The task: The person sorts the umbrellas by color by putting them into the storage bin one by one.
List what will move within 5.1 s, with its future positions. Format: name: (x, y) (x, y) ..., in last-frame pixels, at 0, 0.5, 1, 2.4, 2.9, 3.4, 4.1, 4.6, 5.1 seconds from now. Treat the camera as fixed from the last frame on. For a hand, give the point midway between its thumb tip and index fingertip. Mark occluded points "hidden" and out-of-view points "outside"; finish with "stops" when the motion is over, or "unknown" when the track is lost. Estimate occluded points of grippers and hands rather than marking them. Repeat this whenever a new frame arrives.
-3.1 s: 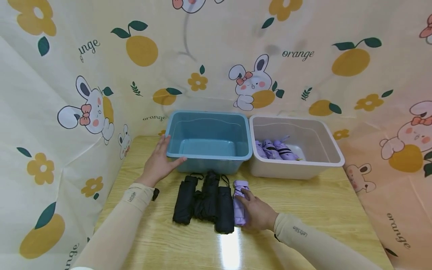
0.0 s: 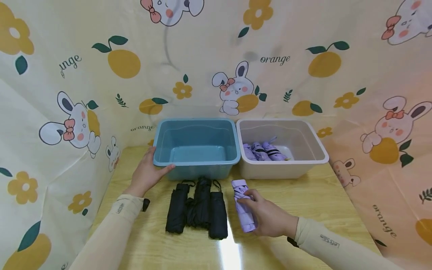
purple folded umbrella: (244, 205) (266, 197) (285, 172) (290, 138) (288, 144) (285, 149) (284, 152) (289, 152) (289, 151)
right hand: (247, 216) (271, 209) (291, 185) (294, 145) (292, 150) (290, 155) (292, 157) (295, 157) unknown

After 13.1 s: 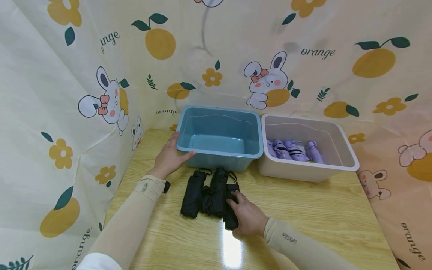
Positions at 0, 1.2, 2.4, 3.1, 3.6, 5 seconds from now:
black sleeved folded umbrella: (232, 206) (235, 205) (258, 154) (239, 131) (235, 142) (234, 148)
right hand: (233, 214) (237, 214) (260, 163) (241, 136) (237, 142) (241, 153)

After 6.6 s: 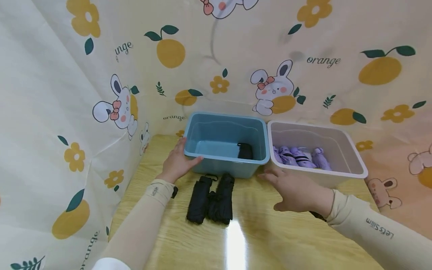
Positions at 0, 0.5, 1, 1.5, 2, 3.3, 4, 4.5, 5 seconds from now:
right hand: (270, 191) (252, 205) (230, 200) (224, 203) (221, 205) stops

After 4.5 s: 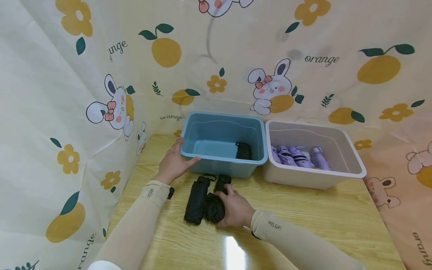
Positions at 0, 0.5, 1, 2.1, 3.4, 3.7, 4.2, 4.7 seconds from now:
black ruffled folded umbrella: (218, 200) (218, 200) (217, 200) (217, 200) (233, 205) (246, 190) (249, 144) (234, 127)
right hand: (220, 208) (220, 208) (219, 209) (220, 209) (235, 216) (249, 203) (252, 154) (238, 134)

